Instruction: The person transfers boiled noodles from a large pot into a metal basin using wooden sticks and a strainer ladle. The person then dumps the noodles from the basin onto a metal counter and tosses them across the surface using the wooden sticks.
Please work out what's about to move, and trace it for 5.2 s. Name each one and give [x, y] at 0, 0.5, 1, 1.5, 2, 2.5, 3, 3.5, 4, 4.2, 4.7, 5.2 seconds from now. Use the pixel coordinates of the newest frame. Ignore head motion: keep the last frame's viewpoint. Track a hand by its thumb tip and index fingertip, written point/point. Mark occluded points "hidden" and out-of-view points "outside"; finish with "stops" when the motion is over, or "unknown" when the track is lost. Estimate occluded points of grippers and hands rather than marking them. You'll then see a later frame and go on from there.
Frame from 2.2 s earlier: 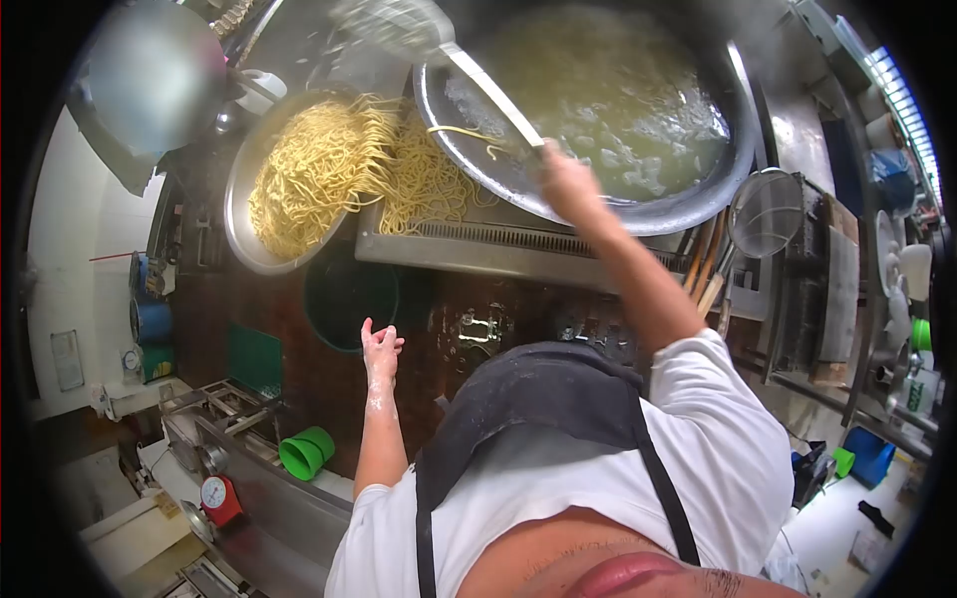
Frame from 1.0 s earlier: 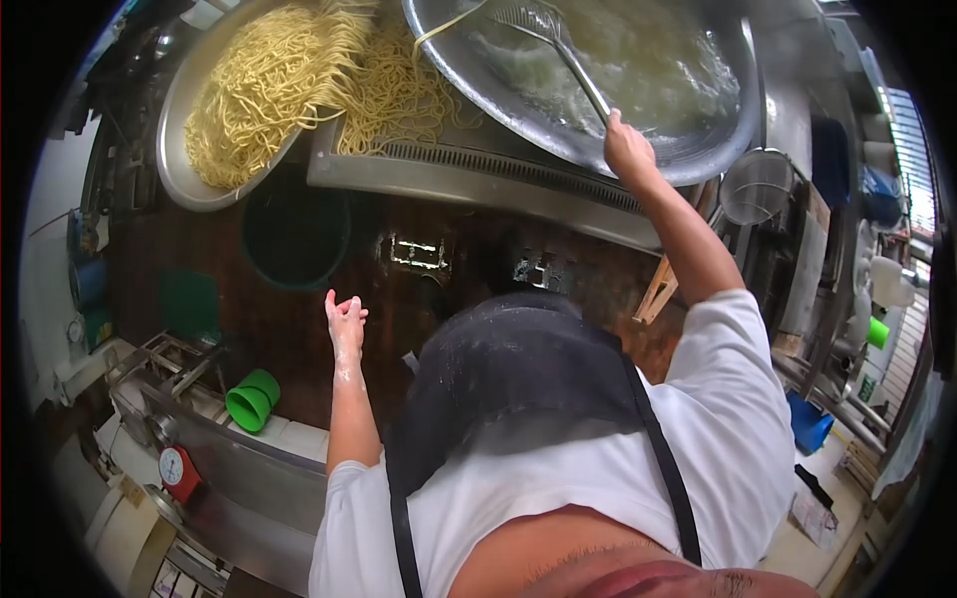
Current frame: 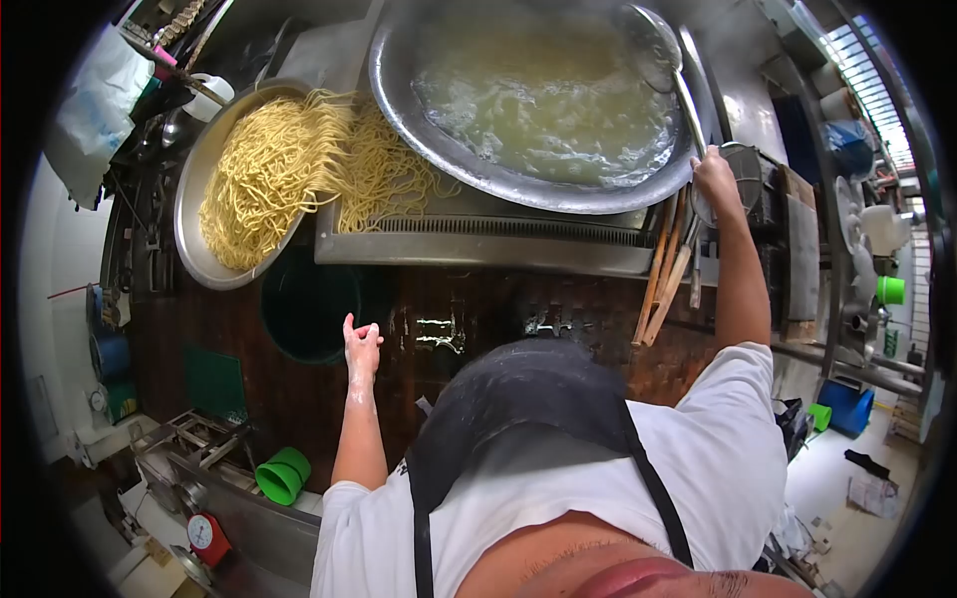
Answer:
wire strainer ladle with steel handle: [677, 78] [604, 62] [508, 111] [327, 123] [555, 16] [642, 95] [556, 150] [443, 132] [355, 83] [543, 80] [555, 146] [508, 62]
left hand: [374, 326]/[349, 315] [386, 357]/[359, 351] [369, 342]/[343, 334] [345, 350]/[321, 340] [363, 346]/[338, 338] [381, 331]/[354, 323] [379, 329]/[354, 315] [352, 357]/[331, 344] [355, 346]/[333, 335] [366, 344]/[344, 332] [379, 319]/[356, 309] [373, 345]/[349, 338]
right hand: [694, 157]/[706, 156] [622, 107]/[623, 110] [546, 191]/[555, 187] [405, 231]/[413, 217] [585, 126]/[596, 120] [684, 157]/[684, 157] [592, 230]/[592, 228] [484, 251]/[490, 240] [475, 197]/[486, 178] [658, 204]/[664, 176] [660, 221]/[649, 203] [551, 114]/[555, 114]

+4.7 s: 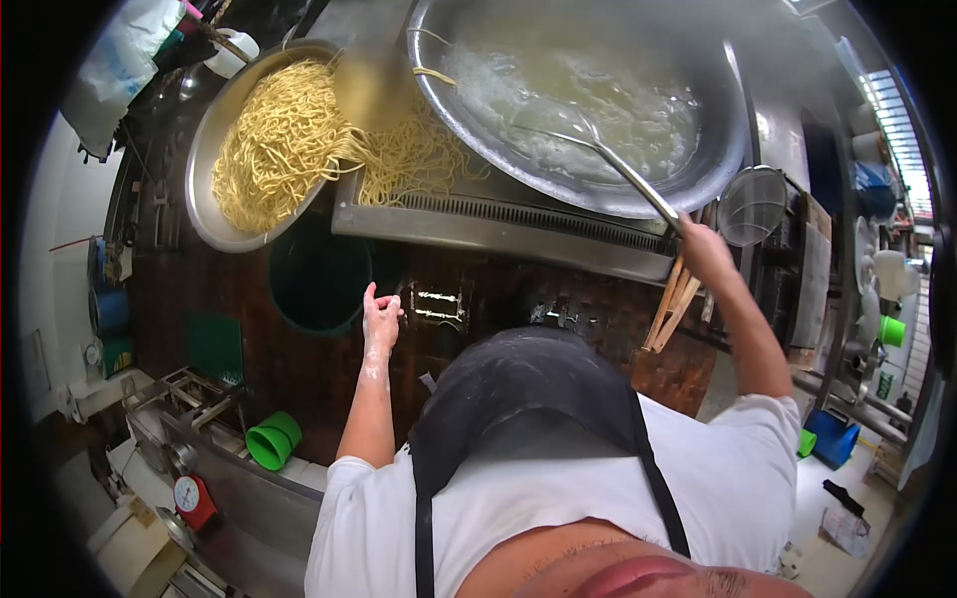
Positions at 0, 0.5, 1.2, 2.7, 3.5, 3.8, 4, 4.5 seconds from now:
wire strainer ladle with steel handle: [597, 145] [557, 52] [665, 158] [712, 66] [554, 61] [518, 81] [473, 86] [432, 18]
left hand: [395, 298]/[372, 285] [386, 324]/[361, 314] [392, 292]/[369, 276] [410, 308]/[380, 296] [406, 317]/[379, 304] [388, 321]/[364, 306] [372, 332]/[347, 317] [367, 338]/[341, 325]
right hand: [690, 236]/[681, 217] [594, 111]/[597, 112] [762, 271]/[756, 235] [716, 126]/[720, 125] [568, 137]/[569, 137] [532, 157]/[526, 173] [471, 197]/[475, 198] [514, 154]/[516, 151]

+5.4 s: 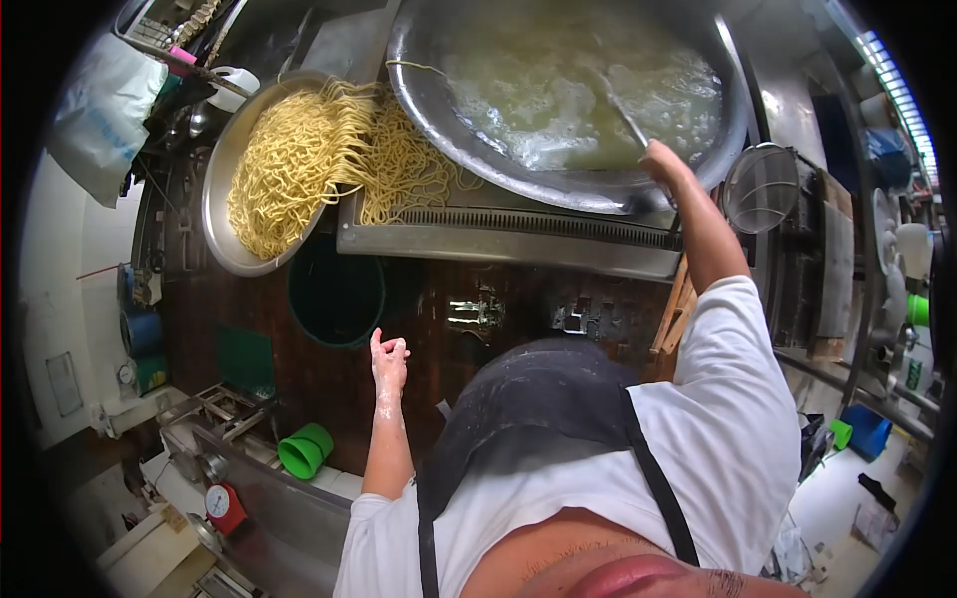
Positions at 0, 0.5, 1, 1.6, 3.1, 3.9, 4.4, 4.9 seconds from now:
wire strainer ladle with steel handle: [613, 99] [527, 136] [291, 149] [475, 87] [452, 138] [701, 64] [612, 111] [399, 153]
left hand: [402, 341]/[378, 329] [386, 345]/[363, 331] [376, 351]/[354, 338] [371, 370]/[349, 360] [389, 330]/[367, 314] [399, 329]/[374, 316] [409, 336]/[385, 323] [381, 345]/[361, 326]
right hand: [644, 165]/[645, 165] [562, 228]/[562, 229] [408, 232]/[408, 217] [496, 178]/[509, 171] [486, 271]/[494, 260] [715, 137]/[722, 137] [645, 154]/[646, 156] [450, 261]/[462, 249]

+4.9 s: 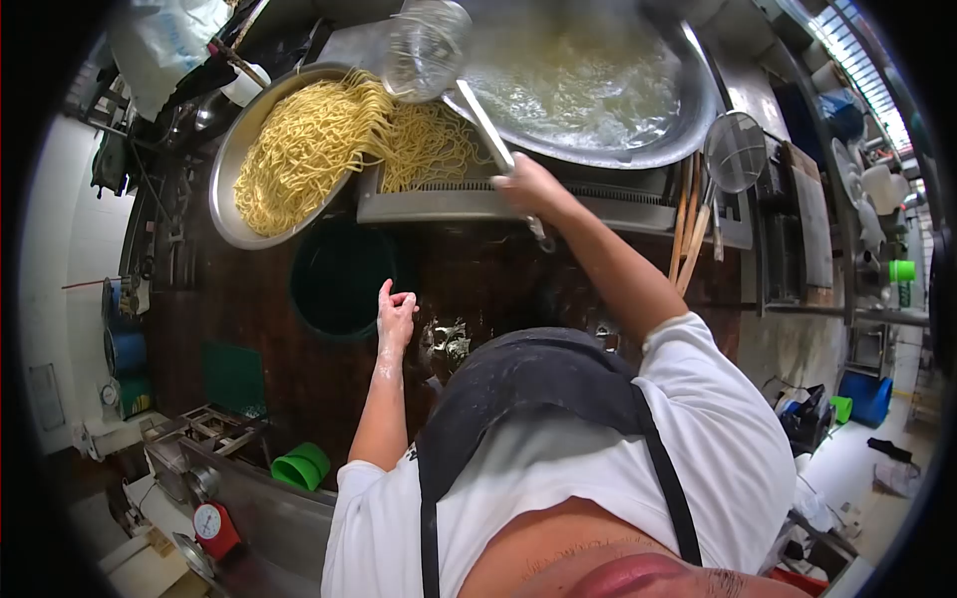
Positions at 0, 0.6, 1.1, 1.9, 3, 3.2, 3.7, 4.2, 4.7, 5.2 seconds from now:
wire strainer ladle with steel handle: [461, 85] [513, 52] [747, 195] [736, 198] [738, 190] [742, 190] [735, 185] stops
mesh strainer with wooden handle: [712, 185] [712, 185] [712, 185] [720, 191] [727, 186] [733, 187] stops
long steel spatula: [716, 214] [716, 214] [716, 214] [716, 214] [730, 211] [722, 213] [766, 265] [776, 266] [784, 229] [717, 145]
left hand: [412, 294]/[389, 280] [500, 297]/[480, 272] [674, 260]/[655, 243] [706, 274]/[701, 245] [719, 276]/[711, 264] [723, 275]/[716, 266] [723, 260]/[711, 267] [729, 248]/[708, 243] [704, 259]/[685, 242] [521, 198]/[502, 191]
right hand: [500, 178]/[508, 172] [553, 199]/[563, 182] [721, 278]/[722, 274] [706, 256]/[701, 260] [739, 237]/[741, 236] [732, 242]/[735, 242] [773, 331]/[773, 328] [771, 337]/[771, 336] [767, 307]/[770, 306] [725, 234]/[720, 222]

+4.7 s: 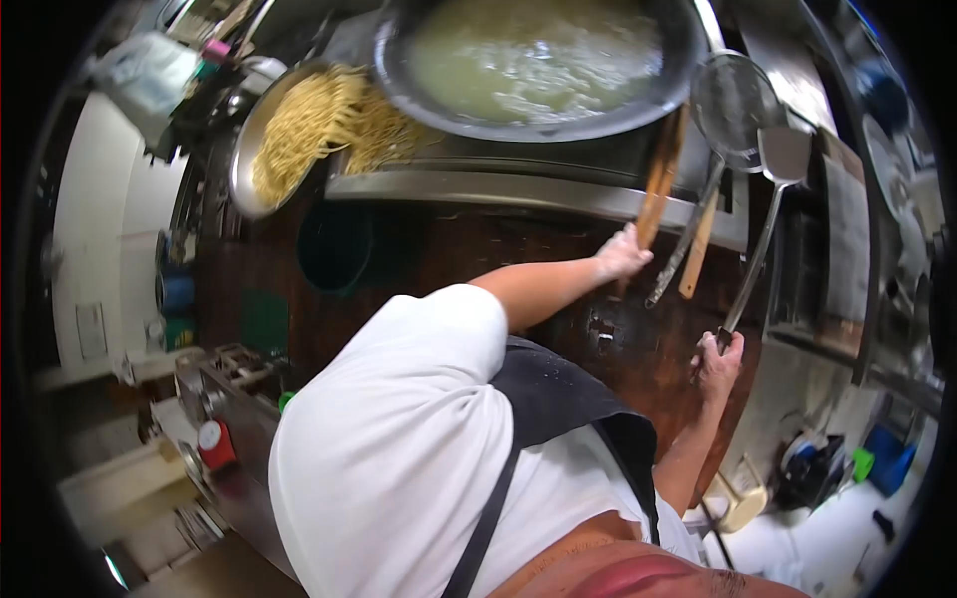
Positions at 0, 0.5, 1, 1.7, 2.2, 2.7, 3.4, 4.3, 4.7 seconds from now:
long steel spatula: [769, 227] [615, 97] [405, 38] [346, 57] [359, 102] [353, 108] [362, 130] [358, 182] [357, 205]
loose clump of yellow noodles: [383, 135] [383, 135] [383, 135] [375, 140] [364, 131] [374, 134] [360, 141] [361, 156] [362, 157]
left hand: [648, 254]/[631, 231] [414, 181]/[408, 174] [340, 58]/[332, 57] [337, 122]/[348, 113] [255, 138]/[256, 133] [336, 142]/[341, 128] [248, 141]/[243, 132] [271, 226]/[273, 217] [270, 231]/[275, 223]
right hand: [709, 332]/[719, 331] [600, 219]/[609, 204] [393, 124]/[410, 108] [334, 81]/[349, 76] [357, 144]/[372, 133] [353, 150]/[362, 145] [362, 178]/[376, 162] [362, 239]/[374, 222] [349, 265]/[361, 262]

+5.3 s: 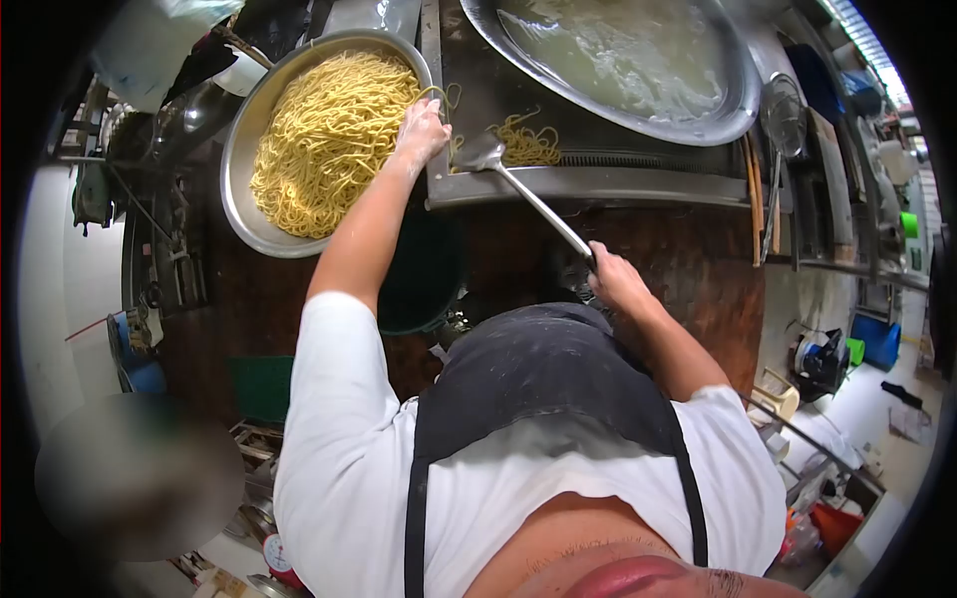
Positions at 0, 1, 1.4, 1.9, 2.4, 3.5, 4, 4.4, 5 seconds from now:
long steel spatula: [531, 197] [600, 119] [617, 118] [599, 137] [561, 139] [463, 54] [527, 102] [540, 186] [543, 188]
loose clump of yellow noodles: [517, 145] [511, 113] [497, 109] [487, 119] [467, 129] [463, 121] [463, 121] [457, 159] [464, 152]
left hand: [447, 126]/[435, 100] [271, 94]/[277, 95] [193, 110]/[197, 102] [241, 99]/[237, 93] [444, 118]/[449, 111] [362, 98]/[329, 91] [411, 169]/[380, 158] [410, 197]/[380, 184] [429, 159]/[408, 139]
right hand: [597, 270]/[597, 247] [681, 123]/[658, 107] [714, 127]/[689, 107] [689, 144]/[690, 138] [647, 151]/[643, 140] [610, 93]/[610, 77] [579, 156]/[577, 135] [636, 259]/[616, 217] [632, 250]/[613, 213]

